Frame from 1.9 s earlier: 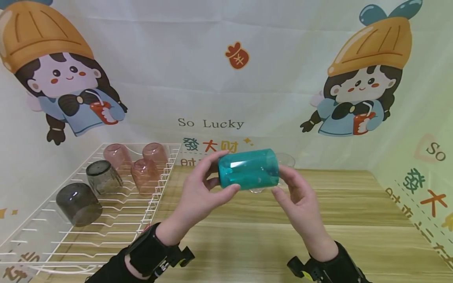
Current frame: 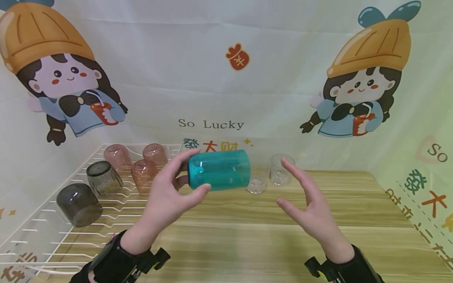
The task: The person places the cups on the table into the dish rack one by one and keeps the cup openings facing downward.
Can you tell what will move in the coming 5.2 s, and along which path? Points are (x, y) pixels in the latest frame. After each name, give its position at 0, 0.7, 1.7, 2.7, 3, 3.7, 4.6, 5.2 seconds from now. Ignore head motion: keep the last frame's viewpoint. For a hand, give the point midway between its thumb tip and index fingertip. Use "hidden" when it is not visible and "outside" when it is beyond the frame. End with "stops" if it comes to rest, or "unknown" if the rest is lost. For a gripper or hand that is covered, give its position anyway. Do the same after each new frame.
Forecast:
teal plastic cup: (219, 171) (203, 171) (174, 163) (147, 163) (143, 167) (136, 177) (128, 188) (133, 195)
left hand: (202, 168) (188, 167) (160, 157) (138, 155) (136, 158) (134, 167) (128, 176) (133, 182)
right hand: (272, 180) (270, 183) (268, 184) (267, 186) (267, 187) (267, 191) (268, 191) (268, 181)

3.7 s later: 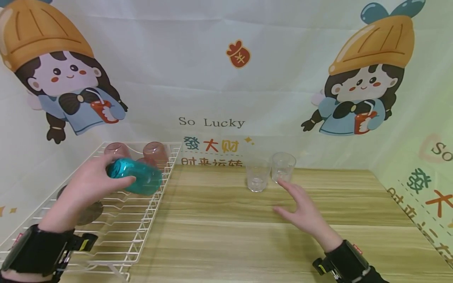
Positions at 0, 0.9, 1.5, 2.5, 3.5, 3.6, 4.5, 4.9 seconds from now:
teal plastic cup: (137, 176) (129, 186) (134, 194) (141, 198) stops
left hand: (134, 166) (128, 175) (133, 180) (143, 187) (144, 181) (142, 178) (138, 171) (137, 173)
right hand: (267, 190) (269, 190) (268, 179) (265, 171) (265, 167) (265, 167) (262, 168) (260, 168)

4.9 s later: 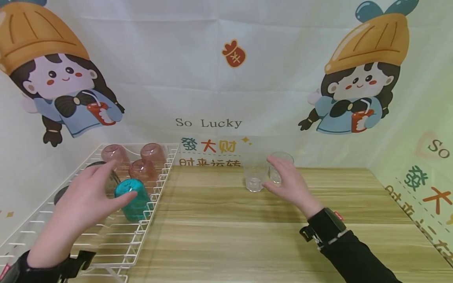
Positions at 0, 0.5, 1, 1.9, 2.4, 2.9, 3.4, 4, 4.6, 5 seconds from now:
left hand: (133, 174) (132, 176) (132, 177) (148, 181) (160, 180) (178, 178) (191, 174) (206, 169) (215, 170) (218, 169)
right hand: (258, 168) (256, 170) (251, 172) (248, 173) (247, 174) (248, 176) (250, 177) (257, 178) (260, 176) (263, 174)

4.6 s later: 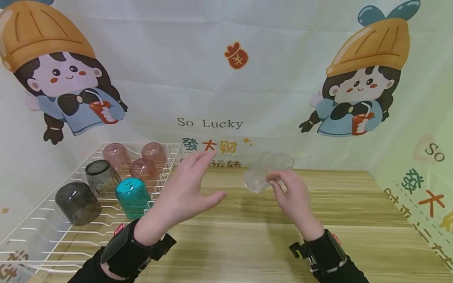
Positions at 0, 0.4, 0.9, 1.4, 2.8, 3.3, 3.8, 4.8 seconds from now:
clear faceted cup: (260, 174) (258, 167) (261, 161) (263, 160) (251, 172) (247, 173) (234, 176) (200, 175)
left hand: (216, 170) (219, 168) (221, 163) (226, 164) (233, 172) (230, 174) (216, 175) (182, 173)
right hand: (261, 177) (264, 175) (268, 172) (271, 173) (260, 183) (261, 181) (269, 179) (278, 180)

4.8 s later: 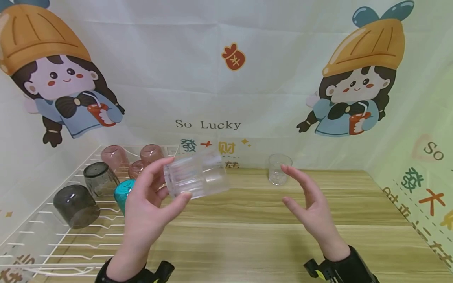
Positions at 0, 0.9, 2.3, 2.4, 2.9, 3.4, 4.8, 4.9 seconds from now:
clear faceted cup: (197, 175) (165, 181) (110, 203) (109, 204) (100, 211) (88, 219) (66, 230) (66, 230)
left hand: (180, 174) (151, 178) (104, 195) (103, 196) (96, 200) (84, 204) (72, 211) (72, 212)
right hand: (276, 180) (281, 183) (282, 188) (282, 187) (283, 186) (284, 184) (287, 175) (287, 174)

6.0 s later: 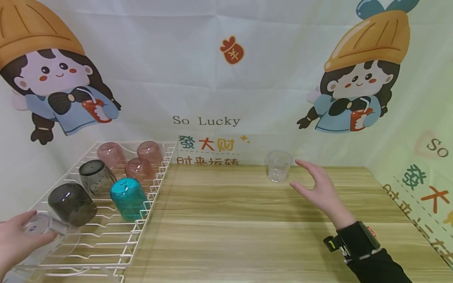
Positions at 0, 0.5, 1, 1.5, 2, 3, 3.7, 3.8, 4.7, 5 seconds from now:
clear faceted cup: (51, 237) (54, 238) (52, 238) (42, 240) stops
left hand: (52, 216) (57, 215) (59, 212) (60, 205) (63, 196) (113, 177) (150, 178) (154, 178) (183, 185) (190, 189)

